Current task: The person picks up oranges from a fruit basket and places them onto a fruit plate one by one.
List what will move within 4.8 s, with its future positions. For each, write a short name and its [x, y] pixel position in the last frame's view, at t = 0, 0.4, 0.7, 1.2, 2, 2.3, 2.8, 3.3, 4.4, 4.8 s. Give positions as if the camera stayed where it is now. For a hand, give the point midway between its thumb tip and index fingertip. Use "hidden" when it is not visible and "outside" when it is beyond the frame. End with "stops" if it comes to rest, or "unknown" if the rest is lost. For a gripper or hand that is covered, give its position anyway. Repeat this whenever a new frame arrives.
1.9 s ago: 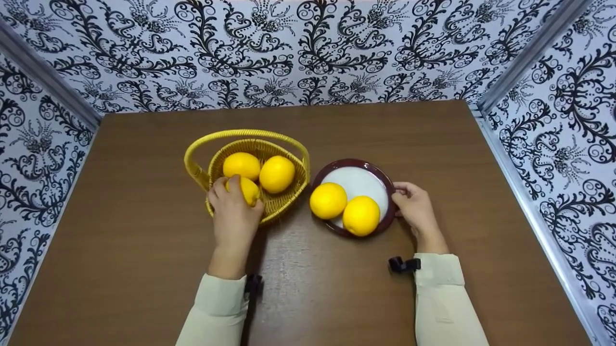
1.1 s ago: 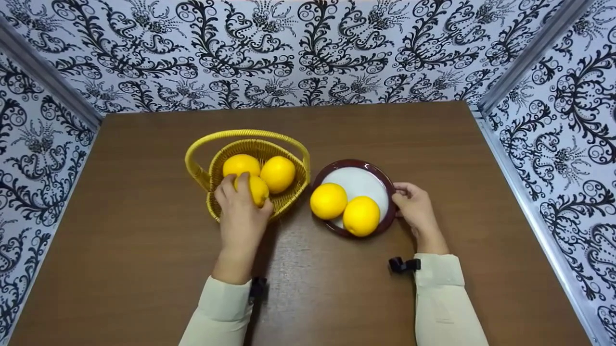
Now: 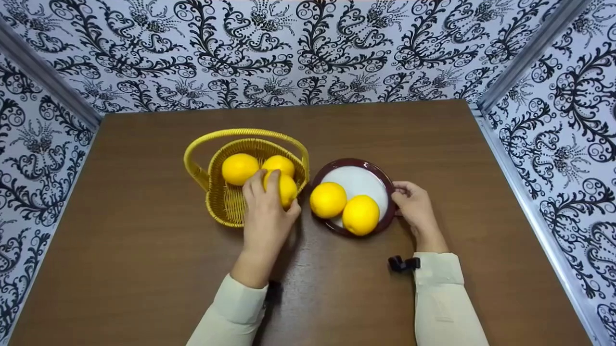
orange: [279, 188] [288, 190] [296, 190] [309, 191] [331, 182] [336, 175] [341, 169] stops
left hand: [288, 190] [296, 191] [305, 192] [320, 194] [342, 187] [346, 178] [350, 172] [354, 169] stops

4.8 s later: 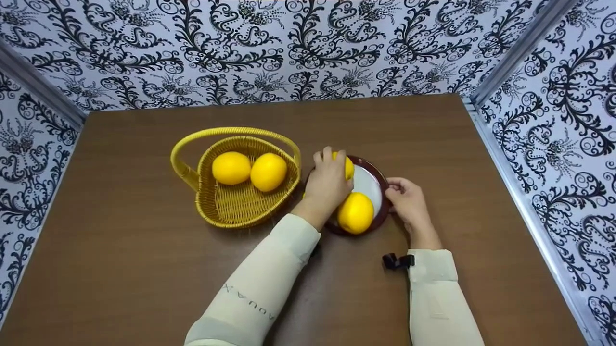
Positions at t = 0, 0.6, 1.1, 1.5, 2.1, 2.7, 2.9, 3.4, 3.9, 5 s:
left hand: [350, 169] [349, 167] [348, 167] [349, 169] [342, 173] [329, 177] [320, 180] [295, 171] [284, 166] [278, 167]

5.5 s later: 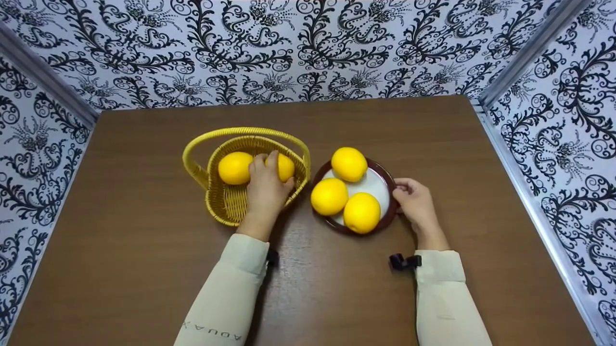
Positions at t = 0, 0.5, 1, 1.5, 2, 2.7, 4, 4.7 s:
orange: [277, 169] [277, 170] [277, 171] [277, 173] [283, 175] [292, 178] [330, 181] [354, 176]
left hand: [287, 168] [288, 168] [287, 171] [286, 172] [292, 174] [299, 178] [339, 181] [362, 177]

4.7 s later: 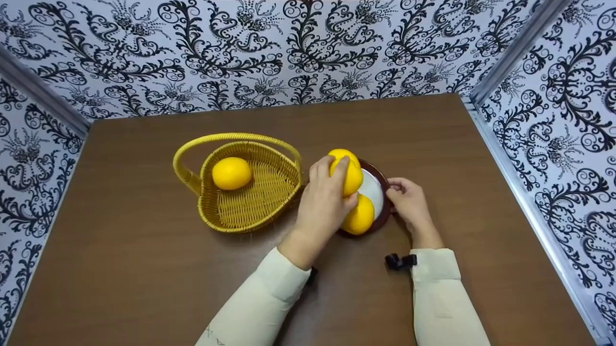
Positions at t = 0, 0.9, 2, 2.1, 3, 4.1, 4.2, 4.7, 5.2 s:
orange: [346, 178] [360, 175] [370, 176] [371, 177] [373, 181] stops
left hand: [354, 178] [369, 176] [381, 177] [382, 178] [384, 183] [381, 182] [379, 181] [362, 174] [335, 175]

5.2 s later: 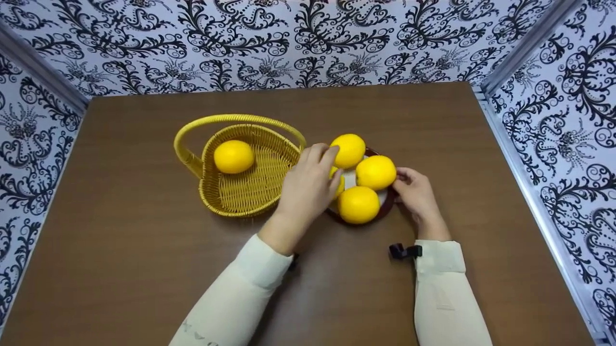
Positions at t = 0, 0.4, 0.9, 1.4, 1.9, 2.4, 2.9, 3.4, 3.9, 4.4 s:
orange: [234, 157] [234, 157] [234, 157] [234, 157] [234, 157] [233, 156] [233, 156] [233, 157] [241, 162] [251, 163]
left hand: [341, 162] [308, 157] [273, 152] [261, 154] [258, 159] [242, 158] [239, 156] [246, 161] [249, 165] [259, 166]

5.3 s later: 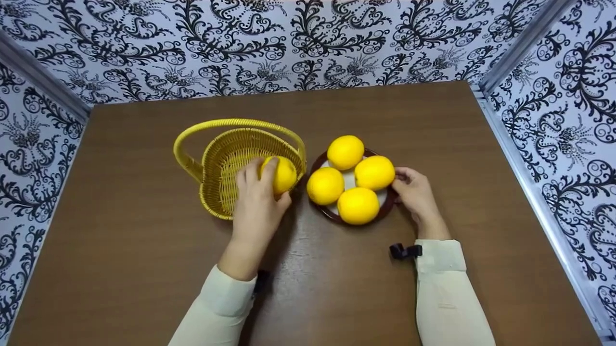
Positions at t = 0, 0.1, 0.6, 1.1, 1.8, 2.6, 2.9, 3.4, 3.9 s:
orange: [277, 175] [282, 176] [295, 179] [310, 179] [340, 176] [355, 173] [357, 173] stops
left hand: [284, 179] [287, 181] [302, 184] [317, 184] [346, 180] [362, 178] [366, 178] [365, 182] [362, 183]

